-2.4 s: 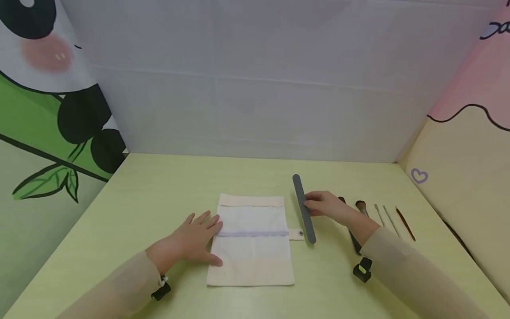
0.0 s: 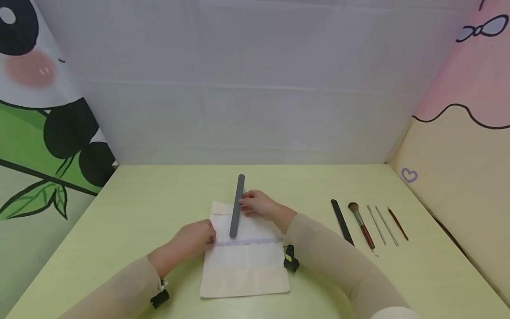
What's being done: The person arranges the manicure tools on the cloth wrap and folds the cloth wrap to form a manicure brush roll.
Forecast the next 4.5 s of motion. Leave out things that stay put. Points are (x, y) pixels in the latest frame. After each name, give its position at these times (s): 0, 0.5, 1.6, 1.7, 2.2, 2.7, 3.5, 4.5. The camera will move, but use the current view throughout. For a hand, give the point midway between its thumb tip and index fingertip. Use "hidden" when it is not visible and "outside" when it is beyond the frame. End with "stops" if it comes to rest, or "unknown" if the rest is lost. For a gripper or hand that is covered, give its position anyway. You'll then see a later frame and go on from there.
gray nail file: (237, 206) (229, 204) (229, 211) (229, 211) (225, 214) (226, 215) (227, 215) (219, 232)
left hand: (205, 245) (205, 242) (204, 242) (204, 242) (206, 242) (207, 242) (207, 243) (206, 256)
right hand: (233, 200) (226, 197) (225, 204) (224, 204) (228, 196) (228, 196) (229, 195) (218, 208)

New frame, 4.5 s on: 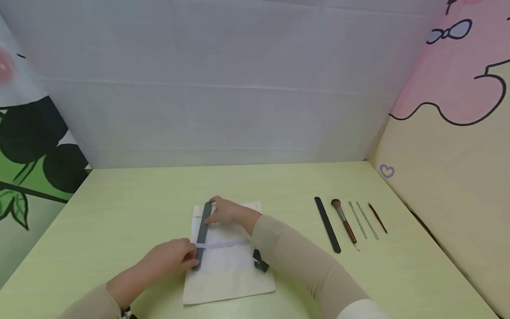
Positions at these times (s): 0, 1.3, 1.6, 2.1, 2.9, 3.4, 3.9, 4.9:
gray nail file: (202, 236) (205, 245) (205, 247) (203, 251) (196, 256) stops
left hand: (188, 262) (188, 277) (186, 278) (185, 279) (201, 264) (199, 261) (192, 261) (193, 262)
right hand: (201, 210) (198, 218) (199, 219) (200, 221) (217, 213) (263, 201) (299, 196) (309, 201)

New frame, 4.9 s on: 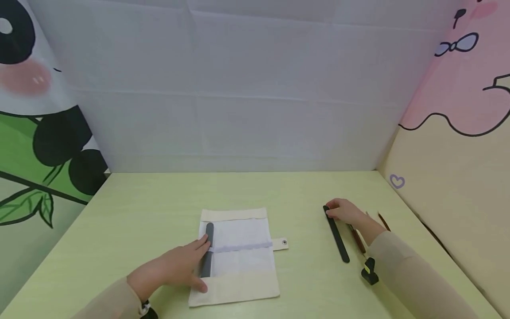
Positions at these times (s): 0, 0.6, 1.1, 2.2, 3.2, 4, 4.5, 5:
black nail file: (336, 234) (337, 238) (327, 231) (278, 222) (252, 214) (234, 216) (230, 223) (229, 232)
left hand: (203, 264) (204, 261) (204, 262) (209, 260) (213, 252) (213, 246) (214, 248) (204, 263)
right hand: (318, 209) (315, 213) (306, 203) (275, 194) (250, 188) (232, 190) (228, 196) (226, 203)

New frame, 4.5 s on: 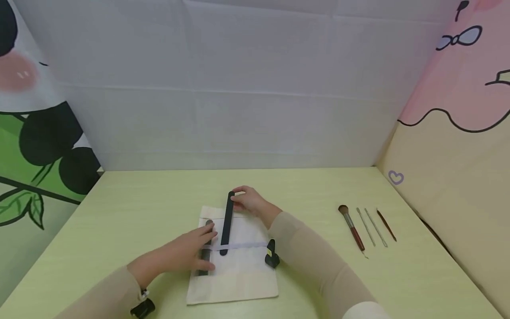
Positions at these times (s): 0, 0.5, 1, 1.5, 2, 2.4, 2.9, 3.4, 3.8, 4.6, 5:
black nail file: (227, 223) (226, 232) (225, 239) (224, 246) stops
left hand: (210, 249) (200, 264) (201, 264) unknown
right hand: (225, 195) (222, 202) (222, 210) (220, 218) (220, 220) (222, 219) (236, 213) (251, 210) (272, 206) (331, 194) (338, 206)

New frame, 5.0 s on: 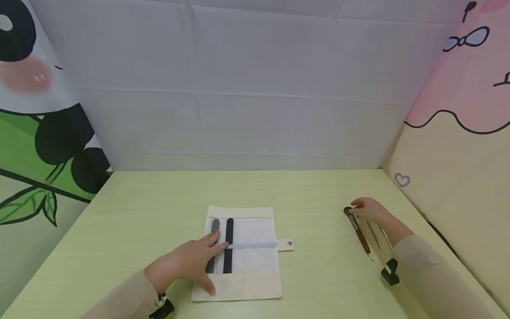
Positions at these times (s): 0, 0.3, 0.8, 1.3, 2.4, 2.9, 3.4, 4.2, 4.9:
red-handled dusting brush: (358, 229) (357, 230) (340, 221) (302, 216) (251, 217) (244, 225) (243, 233) (242, 245) (241, 249)
right hand: (343, 207) (341, 211) (327, 200) (299, 196) (248, 199) (240, 206) (236, 210) (238, 218) (238, 224)

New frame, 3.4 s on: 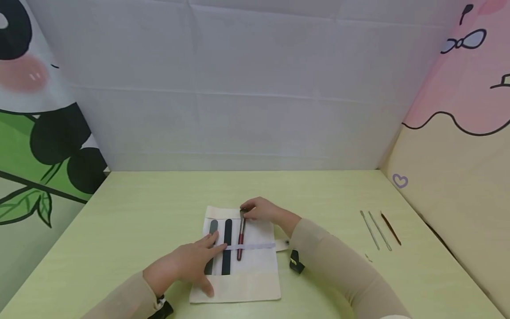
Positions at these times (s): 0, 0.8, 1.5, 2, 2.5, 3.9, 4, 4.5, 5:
red-handled dusting brush: (241, 234) (240, 246) (239, 251) stops
right hand: (235, 211) (236, 219) (236, 225) (235, 229) (235, 231) (305, 217) (312, 216) (352, 210) (359, 213)

